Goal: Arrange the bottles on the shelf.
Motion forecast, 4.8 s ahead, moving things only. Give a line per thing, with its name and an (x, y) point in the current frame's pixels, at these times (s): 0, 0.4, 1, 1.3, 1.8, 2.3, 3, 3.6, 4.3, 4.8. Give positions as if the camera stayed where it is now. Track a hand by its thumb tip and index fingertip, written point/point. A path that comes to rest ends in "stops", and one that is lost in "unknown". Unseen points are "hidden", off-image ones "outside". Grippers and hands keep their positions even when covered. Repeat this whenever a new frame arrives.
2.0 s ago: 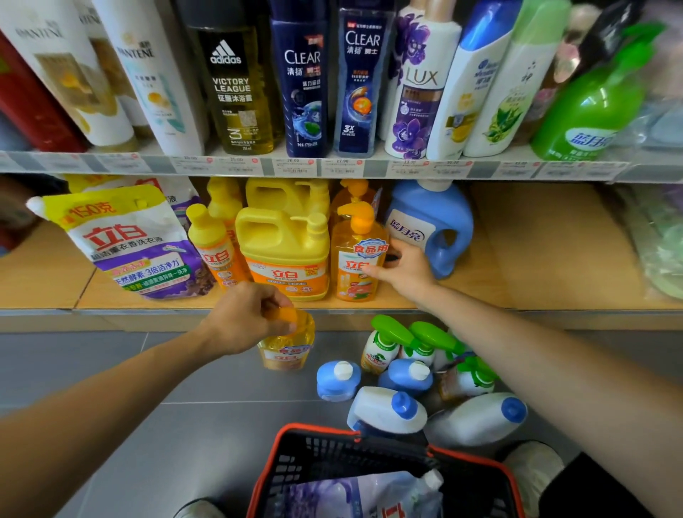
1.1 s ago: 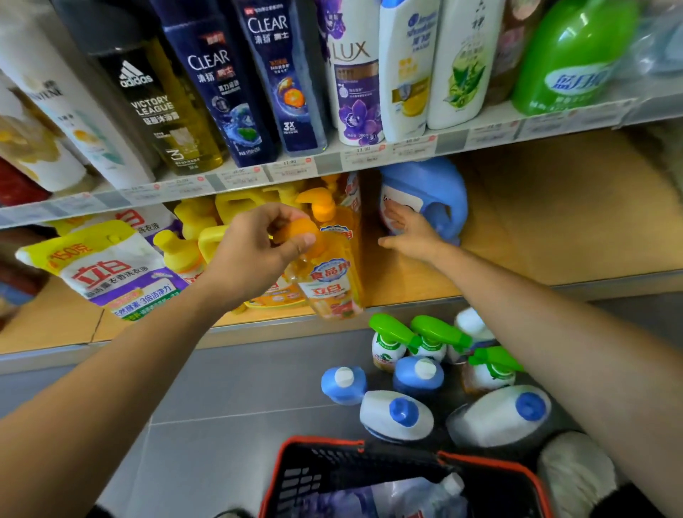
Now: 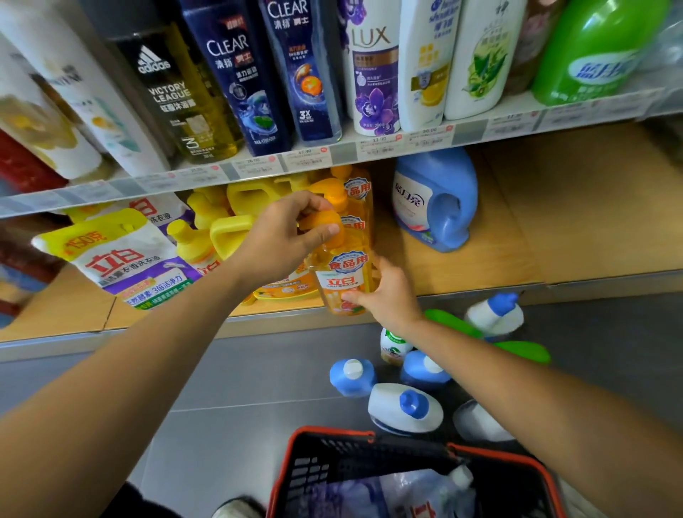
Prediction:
orange pump bottle of dish soap: (341, 267) (349, 252) (345, 248) stops
large blue detergent jug: (435, 199) (435, 199) (435, 199) (433, 199) (428, 196) (422, 193) stops
white spray bottle with green trigger: (448, 325) (448, 325) (448, 325) (448, 325) (448, 325) (448, 325) (433, 337) (479, 249) (522, 226) (518, 219)
white spray bottle with green trigger: (395, 345) (395, 345) (395, 345) (395, 345) (395, 345) (395, 345) (396, 342) (382, 338) (440, 246) (439, 238)
left hand: (336, 222)/(331, 207) (340, 218)/(338, 185) (303, 264)/(297, 215) (318, 273)/(313, 203) (330, 267)/(323, 201) (331, 275)/(320, 204) (394, 352)/(412, 307) (388, 326)/(386, 304) (441, 227)/(432, 199) (450, 266)/(420, 228)
right hand: (340, 294)/(355, 258) (347, 273)/(361, 247) (343, 267)/(357, 252) (431, 229)/(449, 226) (457, 192)/(468, 161) (445, 224)/(459, 186) (443, 332)/(439, 310) (507, 209)/(511, 185) (513, 257)/(538, 226) (495, 246)/(518, 229)

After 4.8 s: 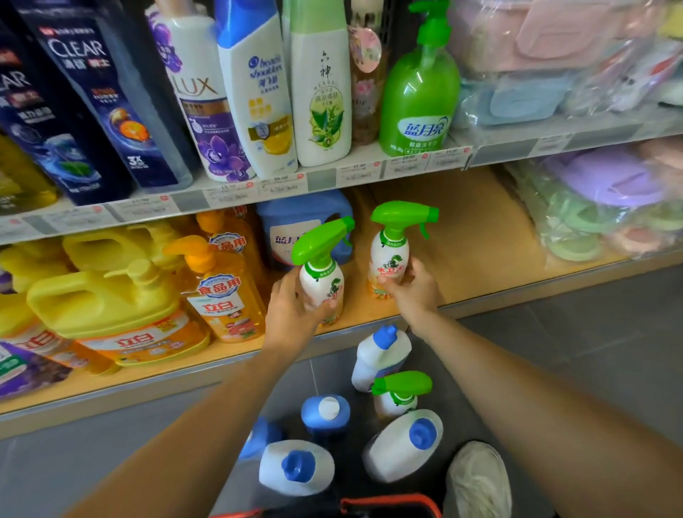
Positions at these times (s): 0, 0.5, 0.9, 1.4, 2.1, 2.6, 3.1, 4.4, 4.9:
white spray bottle with green trigger: (390, 254) (370, 222) (367, 205) (367, 205) hidden hidden hidden hidden hidden
white spray bottle with green trigger: (321, 278) (329, 272) (362, 258) (372, 239) (367, 240) stops
small blue bottle with white cap: (257, 440) (257, 440) (257, 440) (257, 440) (257, 440) (253, 434) (227, 445) (141, 426) (136, 414)
small blue bottle with white cap: (326, 414) (326, 414) (326, 414) (326, 414) (326, 414) (326, 414) (324, 412) (283, 304) (271, 299)
white cleaner bottle with blue cap: (380, 358) (380, 358) (380, 358) (381, 359) (368, 368) (368, 371) stops
left hand: (335, 305)/(304, 268) (338, 293)/(311, 262) (356, 296)/(336, 263) (389, 343)/(390, 325) (326, 394)/(326, 389) (240, 463)/(246, 417) (212, 440)/(201, 423) (112, 425)/(116, 384) (109, 391)/(104, 360)
right hand: (378, 279)/(398, 261) (369, 248)/(391, 227) (353, 294)/(362, 268) (361, 270)/(376, 256) (370, 350)/(352, 336) (375, 350)/(370, 335) (329, 416)/(312, 394) (266, 267)/(279, 268) (265, 265)/(263, 257)

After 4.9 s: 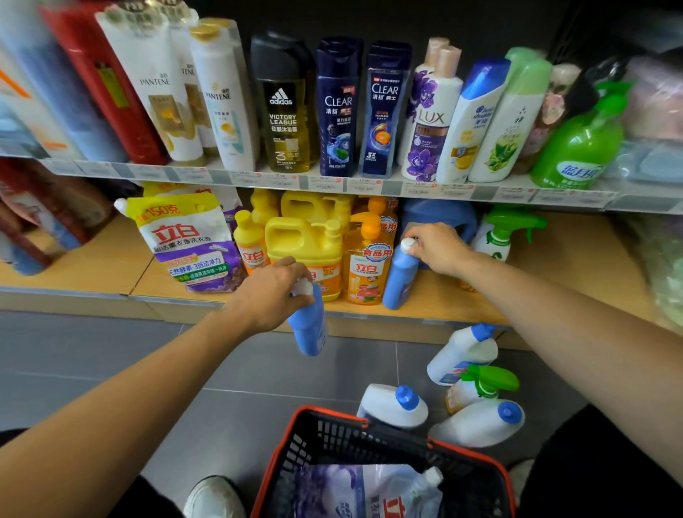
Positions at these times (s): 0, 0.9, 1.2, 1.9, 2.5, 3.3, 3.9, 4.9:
small blue bottle with white cap: (308, 319) (353, 285) (398, 272) (475, 275) (456, 277) stops
small blue bottle with white cap: (400, 276) (411, 264) (420, 264) stops
white cleaner bottle with blue cap: (462, 355) (462, 355) (462, 355) (462, 355) (462, 355) (497, 333) (588, 271) (550, 247)
white cleaner bottle with blue cap: (392, 407) (392, 407) (392, 407) (392, 407) (392, 407) (396, 407) (427, 325) (457, 307)
left hand: (313, 294)/(310, 275) (358, 248)/(335, 243) (385, 225)/(360, 237) (419, 283)/(428, 238) (407, 296)/(419, 260) (412, 398)/(402, 384) (435, 303)/(430, 286) (468, 282)/(460, 269)
right hand: (410, 247)/(408, 241) (383, 307)/(384, 264) (386, 294)/(395, 253) (472, 286)/(480, 258) (469, 288)/(477, 275) (502, 312)/(513, 315) (586, 233)/(589, 234) (539, 257)/(580, 231)

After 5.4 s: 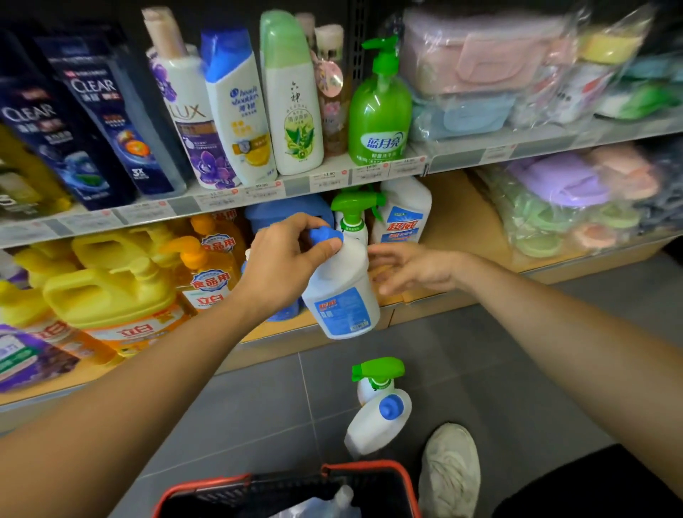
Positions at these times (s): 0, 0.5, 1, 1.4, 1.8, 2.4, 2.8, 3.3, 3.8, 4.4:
white spray bottle with green trigger: (376, 381) (376, 381) (376, 381) (376, 381) (376, 381) (376, 381) (368, 382) (351, 366) (350, 380) (371, 266)
white cleaner bottle with blue cap: (339, 288) (406, 260) (414, 245) (393, 243) (405, 234) (407, 228) stops
white cleaner bottle with blue cap: (378, 423) (378, 423) (378, 423) (378, 423) (378, 423) (378, 423) (378, 423) (383, 410) (431, 280) (430, 257)
left hand: (336, 240)/(326, 229) (344, 257)/(334, 217) (318, 282)/(314, 231) (319, 278)/(313, 231) (319, 281)/(313, 239) (358, 348)/(363, 329) (365, 377)/(362, 365) (327, 368)/(325, 356) (356, 349)/(354, 341) (369, 226)/(367, 221)
right hand: (376, 293)/(355, 261) (403, 250)/(415, 234) (400, 240)/(423, 217) (389, 260)/(412, 208) (392, 243)/(430, 207) (395, 291)/(405, 265) (405, 399)/(380, 393) (395, 396)/(395, 382) (450, 225)/(470, 235) (433, 197)/(440, 213)

